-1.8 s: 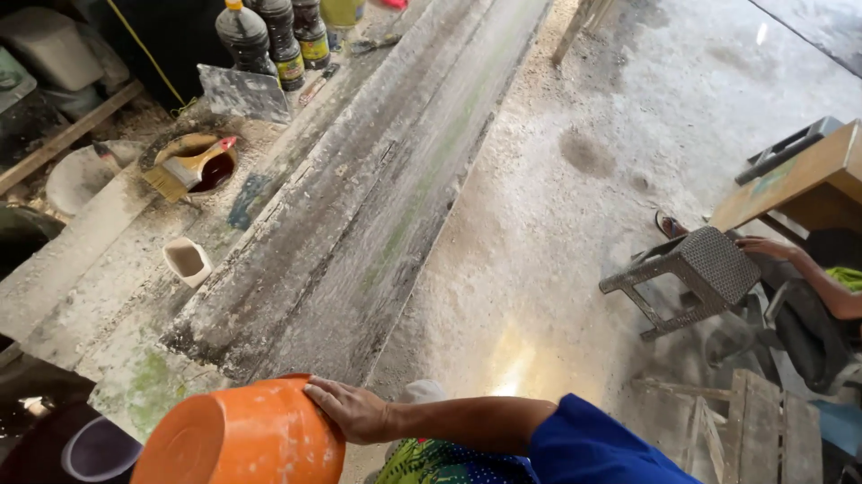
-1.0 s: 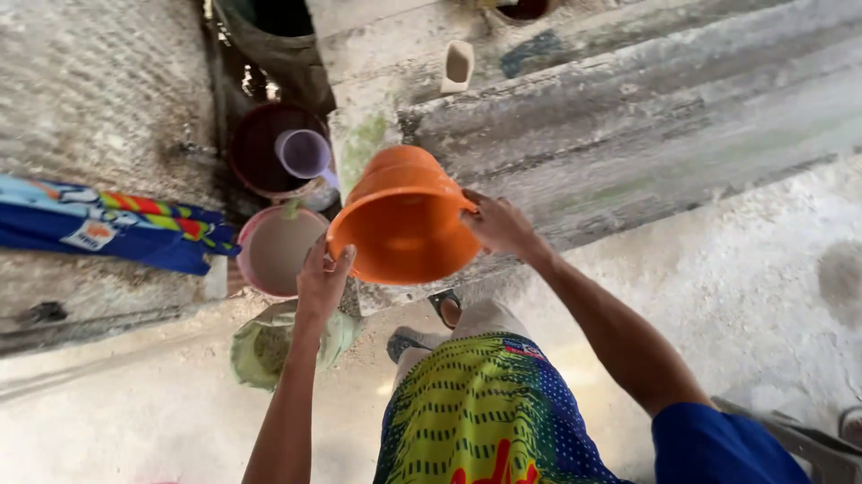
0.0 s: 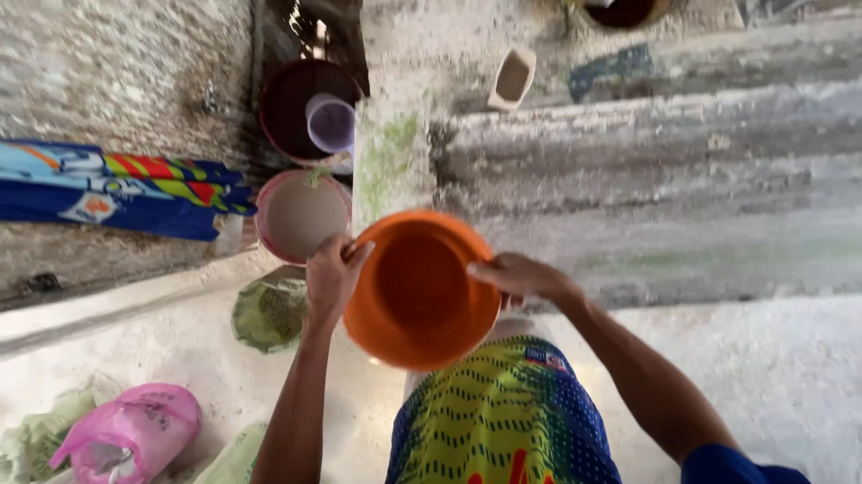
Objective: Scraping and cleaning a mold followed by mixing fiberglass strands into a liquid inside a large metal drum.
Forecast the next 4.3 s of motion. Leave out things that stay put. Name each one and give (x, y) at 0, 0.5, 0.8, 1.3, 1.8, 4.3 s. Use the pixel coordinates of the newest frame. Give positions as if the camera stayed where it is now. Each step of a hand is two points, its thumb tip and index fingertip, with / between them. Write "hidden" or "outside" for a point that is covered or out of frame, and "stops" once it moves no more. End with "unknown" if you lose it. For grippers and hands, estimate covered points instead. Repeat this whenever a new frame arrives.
orange plastic bucket: (420, 289) (448, 287) (433, 300) (443, 296) (478, 271) hidden
paintbrush with red-tipped handle: outside outside outside outside (478, 300) (469, 305)
left hand: (372, 247)/(355, 252) (355, 268)/(325, 259) (381, 306)/(384, 297) (389, 305)/(392, 310) (420, 284)/(419, 278) unknown
right hand: (474, 269)/(487, 293) (503, 246)/(517, 274) (605, 40)/(597, 43) outside (496, 306)/(466, 302) (472, 306)/(465, 296)

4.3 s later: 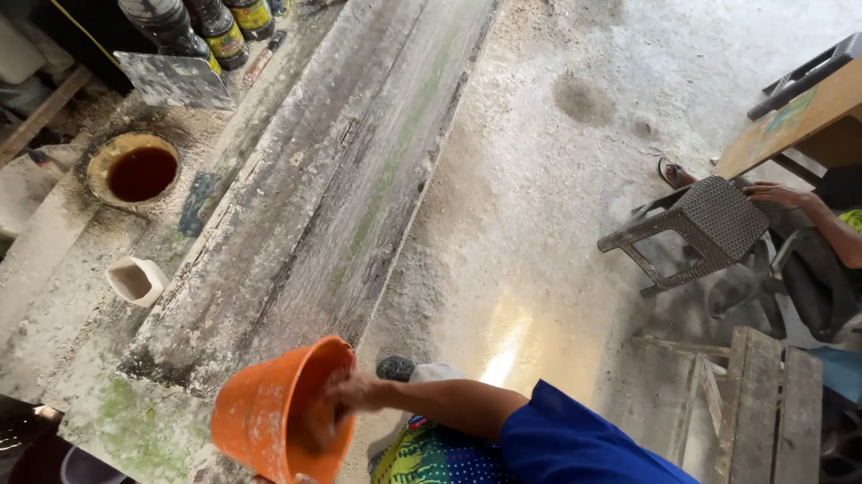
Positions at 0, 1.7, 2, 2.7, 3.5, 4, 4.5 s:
paintbrush with red-tipped handle: (327, 403) (296, 421) (292, 412) (337, 449) (289, 418) (317, 421) (314, 410)
right hand: (323, 402)/(318, 403) (303, 439)/(299, 436) (291, 415)/(270, 414) (341, 443)/(337, 438) (276, 429)/(278, 429) (327, 435)/(311, 430) (321, 419)/(323, 418)

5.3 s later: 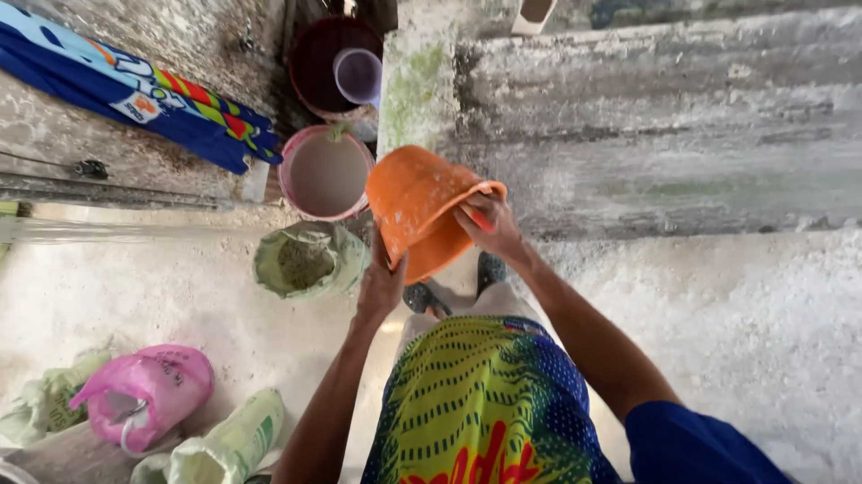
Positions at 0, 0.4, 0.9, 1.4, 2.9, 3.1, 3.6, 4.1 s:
orange plastic bucket: (431, 211) (426, 208) (427, 205) (409, 219) (410, 205) (405, 216) (403, 212) (389, 182)
paintbrush with red-tipped handle: (475, 216) (482, 211) (474, 224) (431, 243) (445, 210) (437, 241) (448, 265) (520, 241)
left hand: (405, 245)/(369, 218) (396, 252)/(369, 226) (410, 247)/(367, 219) (383, 259)/(352, 234) (387, 254)/(359, 216) (380, 264)/(348, 238) (373, 251)/(347, 233) (343, 212)/(350, 218)
right hand: (454, 211)/(459, 204) (469, 215)/(478, 211) (463, 234)/(461, 223) (429, 230)/(429, 219) (439, 207)/(436, 203) (430, 223)/(425, 229) (447, 259)/(451, 253) (517, 239)/(524, 228)

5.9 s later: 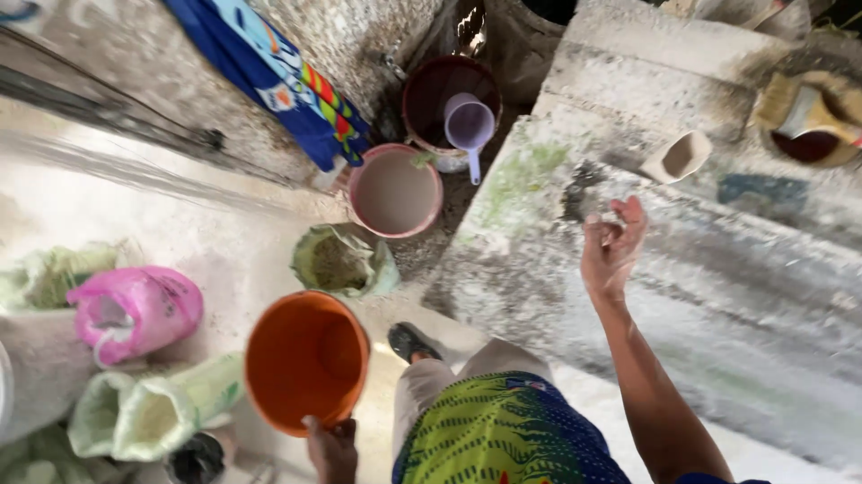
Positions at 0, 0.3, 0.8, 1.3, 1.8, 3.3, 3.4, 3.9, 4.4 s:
orange plastic bucket: (307, 363) (306, 315) (328, 283) (345, 258) (365, 221) (376, 202) (373, 205) (370, 222) (370, 225)
lavender plastic water dipper: (467, 122) (467, 122) (467, 122) (469, 102) (449, 103) (409, 163) (403, 167) (391, 182) (402, 196)
left hand: (308, 416)/(326, 409) (281, 362)/(297, 362) unknown
right hand: (594, 220)/(623, 200) (438, 227)/(444, 213) (484, 166)/(478, 173) (460, 156)/(474, 151) (450, 149)/(458, 149) (429, 199)/(442, 203) (423, 203)/(441, 204) (402, 231)/(413, 226) (395, 243)/(403, 242)

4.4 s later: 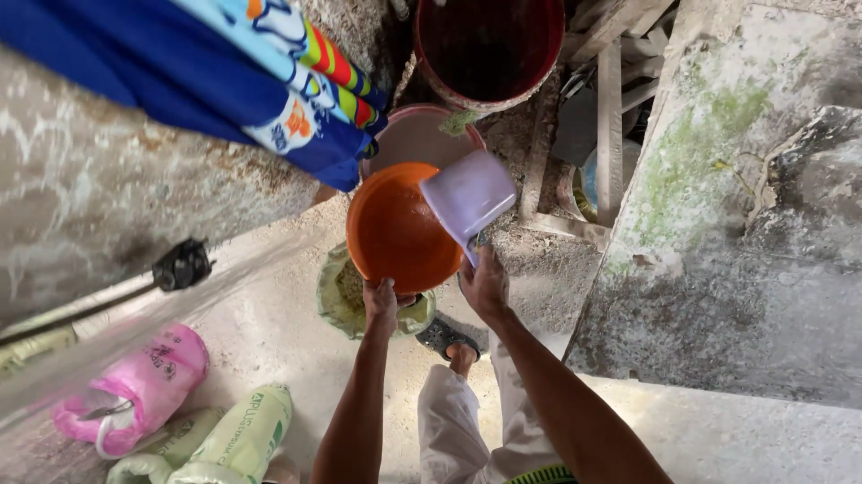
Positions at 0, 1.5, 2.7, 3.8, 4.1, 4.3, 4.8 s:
orange plastic bucket: (407, 229) (412, 235) (413, 229) (402, 263) (406, 372) outside outside
lavender plastic water dipper: (467, 195) (491, 85) (483, 173) (509, 61) (509, 61) (509, 61) hidden
left hand: (386, 279)/(377, 268) (389, 282)/(383, 274) (390, 277)/(379, 265) (378, 304)/(373, 312) (381, 399)/(383, 398) outside outside
right hand: (463, 256)/(473, 252) (516, 151)/(520, 156) (492, 229)/(500, 231) (425, 210)/(436, 207) (434, 296)/(452, 287) (429, 374)/(443, 355) outside

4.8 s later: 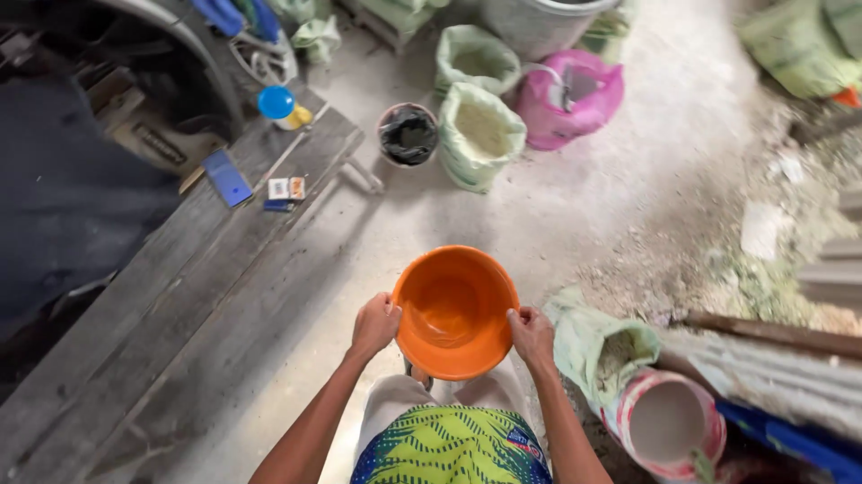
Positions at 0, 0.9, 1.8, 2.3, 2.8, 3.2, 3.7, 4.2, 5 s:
orange plastic bucket: (454, 312) (517, 220) (523, 203) (521, 194) stops
left hand: (398, 309)/(395, 305) (466, 204)/(462, 202) (493, 203)/(485, 202) (487, 228)/(476, 229) (476, 194)/(462, 195) (524, 173)/(495, 175) (606, 94)/(565, 105) outside/(546, 8) outside
right hand: (509, 314)/(513, 316) (572, 227)/(572, 237) (556, 212)/(558, 220) (564, 187)/(566, 190) (675, 155)/(687, 124) (730, 170)/(733, 188) (755, 51)/(757, 69) outside (552, 47)/(539, 41)

